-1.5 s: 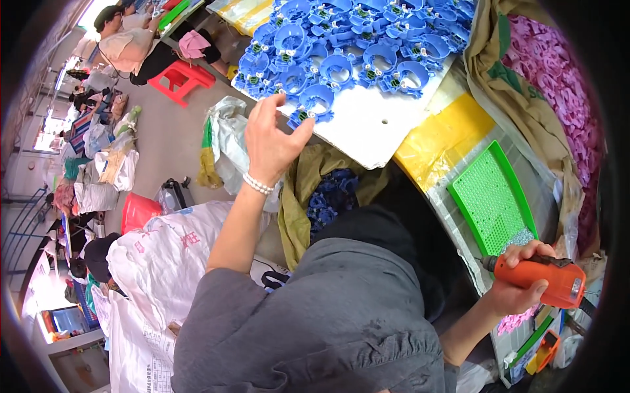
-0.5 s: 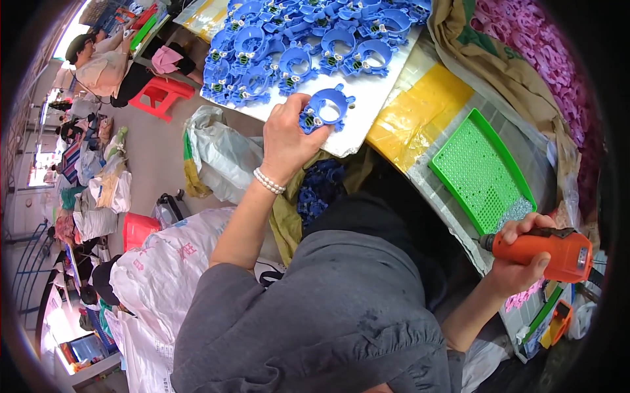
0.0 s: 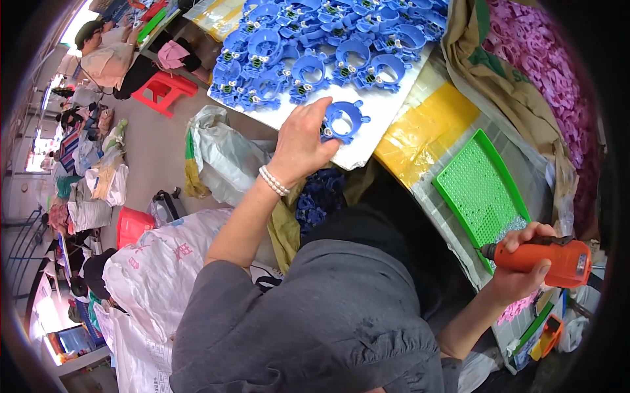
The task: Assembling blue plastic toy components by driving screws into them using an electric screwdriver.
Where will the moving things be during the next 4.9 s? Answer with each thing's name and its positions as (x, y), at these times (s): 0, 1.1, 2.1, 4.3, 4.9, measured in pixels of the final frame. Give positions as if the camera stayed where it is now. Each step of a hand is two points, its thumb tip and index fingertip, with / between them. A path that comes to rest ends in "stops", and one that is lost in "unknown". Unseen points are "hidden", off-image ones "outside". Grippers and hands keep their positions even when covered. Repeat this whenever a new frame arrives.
orange electric screwdriver: (543, 260) (540, 263) (553, 245) (547, 221) (553, 250)
blue plastic toy shell: (342, 123) (366, 134) (425, 213) (448, 222) (453, 223)
left hand: (337, 139)/(330, 100) (372, 164)/(372, 121) (418, 241)/(428, 210) (436, 245)/(443, 220) (441, 246)/(445, 220)
right hand: (548, 268)/(541, 224) (551, 275)/(544, 230) (554, 242)/(548, 208) (547, 210)/(536, 193) (570, 269)/(557, 211)

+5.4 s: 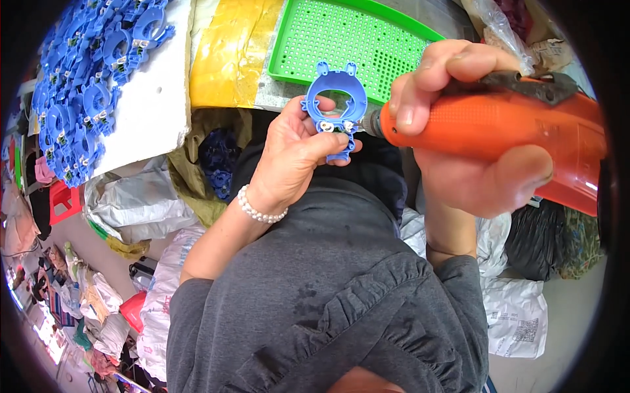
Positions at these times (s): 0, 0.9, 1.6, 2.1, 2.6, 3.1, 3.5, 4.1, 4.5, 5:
orange electric screwdriver: (497, 133) (498, 161) (482, 47) (483, 48) (516, 131) (477, 158) (471, 156) (472, 157) (468, 153) (465, 146)
blue plastic toy shell: (336, 102) (347, 114) (350, 113) (349, 113) (366, 122) stops
left hand: (344, 137)/(332, 104) (351, 147)/(341, 114) (352, 144)/(338, 111) (352, 143)/(344, 122) (361, 149)/(357, 130) (367, 149)/(364, 132) (369, 150)/(369, 132) (373, 150)/(368, 135) (371, 149)/(368, 134) (358, 147)/(365, 125)
right hand: (561, 234)/(467, 61) (518, 215)/(433, 79) (473, 33)/(442, 15) (473, 34)/(441, 14) (583, 219)/(542, 67) (532, 239)/(457, 86) (517, 226)/(441, 83) (523, 243)/(454, 98) (510, 210)/(425, 77) (520, 220)/(443, 88)

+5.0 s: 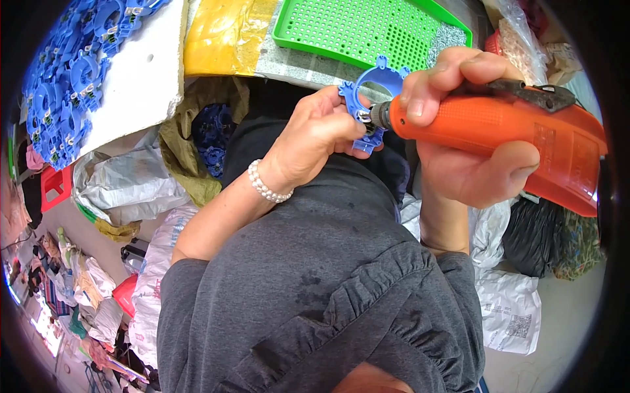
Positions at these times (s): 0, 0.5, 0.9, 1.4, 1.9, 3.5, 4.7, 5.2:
orange electric screwdriver: (497, 128) (500, 141) (507, 173) (507, 154) (496, 152) (500, 79) (503, 53) (512, 61)
blue plastic toy shell: (376, 96) (378, 97) (377, 100) (380, 104) (377, 105) (233, 129) hidden hidden
blue plastic toy shell: (108, 18) (108, 18) (108, 18) (108, 18) (108, 18) (108, 18) (108, 18) (89, 77)
left hand: (366, 122)/(373, 101) (366, 107)/(375, 102) (362, 114)/(369, 102) (372, 131)/(371, 105) (374, 134)/(375, 113) (241, 148)/(234, 129) (126, 101)/(114, 100) (113, 95)/(107, 103)
right hand: (545, 214)/(477, 63) (536, 253)/(494, 90) (541, 291)/(525, 105) (547, 276)/(523, 106) (529, 238)/(451, 72) (524, 66)/(488, 20) (487, 43)/(467, 9) (498, 56)/(476, 16)

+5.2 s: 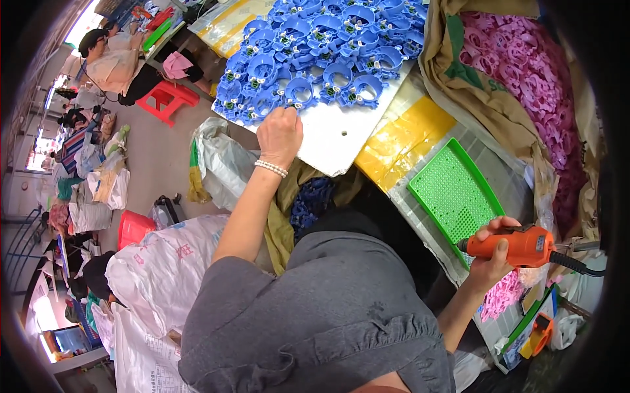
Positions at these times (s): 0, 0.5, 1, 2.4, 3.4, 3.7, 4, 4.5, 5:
orange electric screwdriver: (512, 246) (509, 245) (509, 247) (508, 250) (517, 222) (515, 221) (514, 222) (518, 225) (512, 276)
blue plastic toy shell: (298, 94) (327, 117) (326, 122) (337, 132) (430, 218) (430, 218) (429, 218) (434, 220) (439, 216)
left hand: (298, 120)/(292, 121) (319, 143)/(316, 142) (326, 136)/(304, 123) (338, 151)/(332, 122) (417, 241)/(426, 217) (419, 240)/(427, 217) (419, 241)/(426, 217) (425, 244)/(429, 218) (432, 240)/(434, 214)
right hand: (502, 241)/(508, 216) (501, 241)/(505, 217) (501, 244)/(506, 219) (499, 246)/(503, 221) (512, 220)/(504, 195) (511, 219)/(502, 195) (509, 219)/(501, 196) (517, 226)/(507, 198) (518, 337)/(528, 245)

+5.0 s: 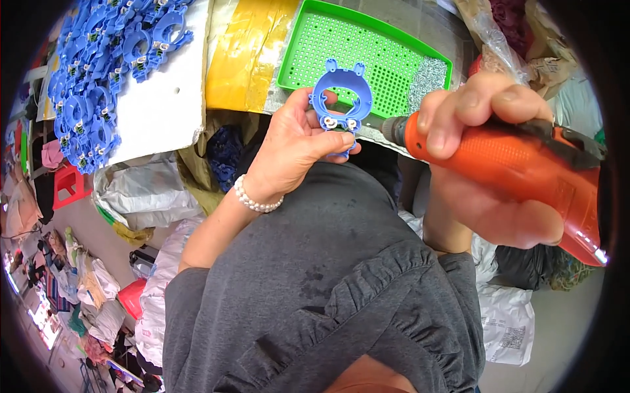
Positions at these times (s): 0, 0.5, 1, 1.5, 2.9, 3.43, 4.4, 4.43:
orange electric screwdriver: (507, 162) (480, 147) (465, 158) (487, 93) (510, 118) (462, 164) (479, 166) (478, 161)
blue plastic toy shell: (342, 99) (340, 101) (339, 107) (328, 111) (349, 126) (351, 125) (321, 142) (309, 142)
left hand: (351, 135)/(337, 99) (348, 136)/(335, 102) (349, 139)/(333, 109) (335, 145)/(323, 115) (349, 153)/(343, 126) (355, 150)/(348, 129) (318, 167)/(314, 135) (310, 168)/(303, 135)
right hand: (545, 259)/(519, 99) (527, 232)/(468, 80) (502, 253)/(435, 97) (520, 117)/(456, 41) (548, 172)/(493, 61) (504, 241)/(439, 99) (540, 245)/(494, 113) (541, 240)/(496, 110)

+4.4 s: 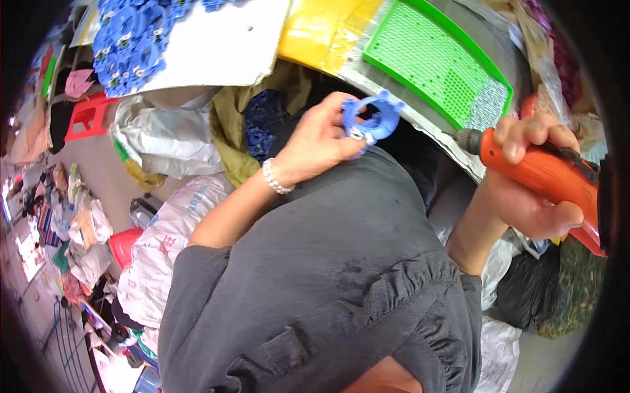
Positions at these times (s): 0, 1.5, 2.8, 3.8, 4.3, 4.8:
orange electric screwdriver: (541, 172) (533, 128) (536, 119) (550, 143) (534, 165) (530, 159)
blue plastic toy shell: hidden (106, 32) (403, 101) (415, 100) (415, 105) (417, 107)
left hand: (367, 144)/(367, 111) (142, 33)/(117, 40) (391, 145)/(387, 110) (405, 137)/(401, 103) (410, 138)/(403, 105) (412, 141)/(407, 106)
right hand: (574, 254)/(563, 133) (540, 138)/(516, 86) (537, 118)/(509, 76) (570, 185)/(542, 94) (550, 237)/(528, 113) (542, 184)/(494, 90)

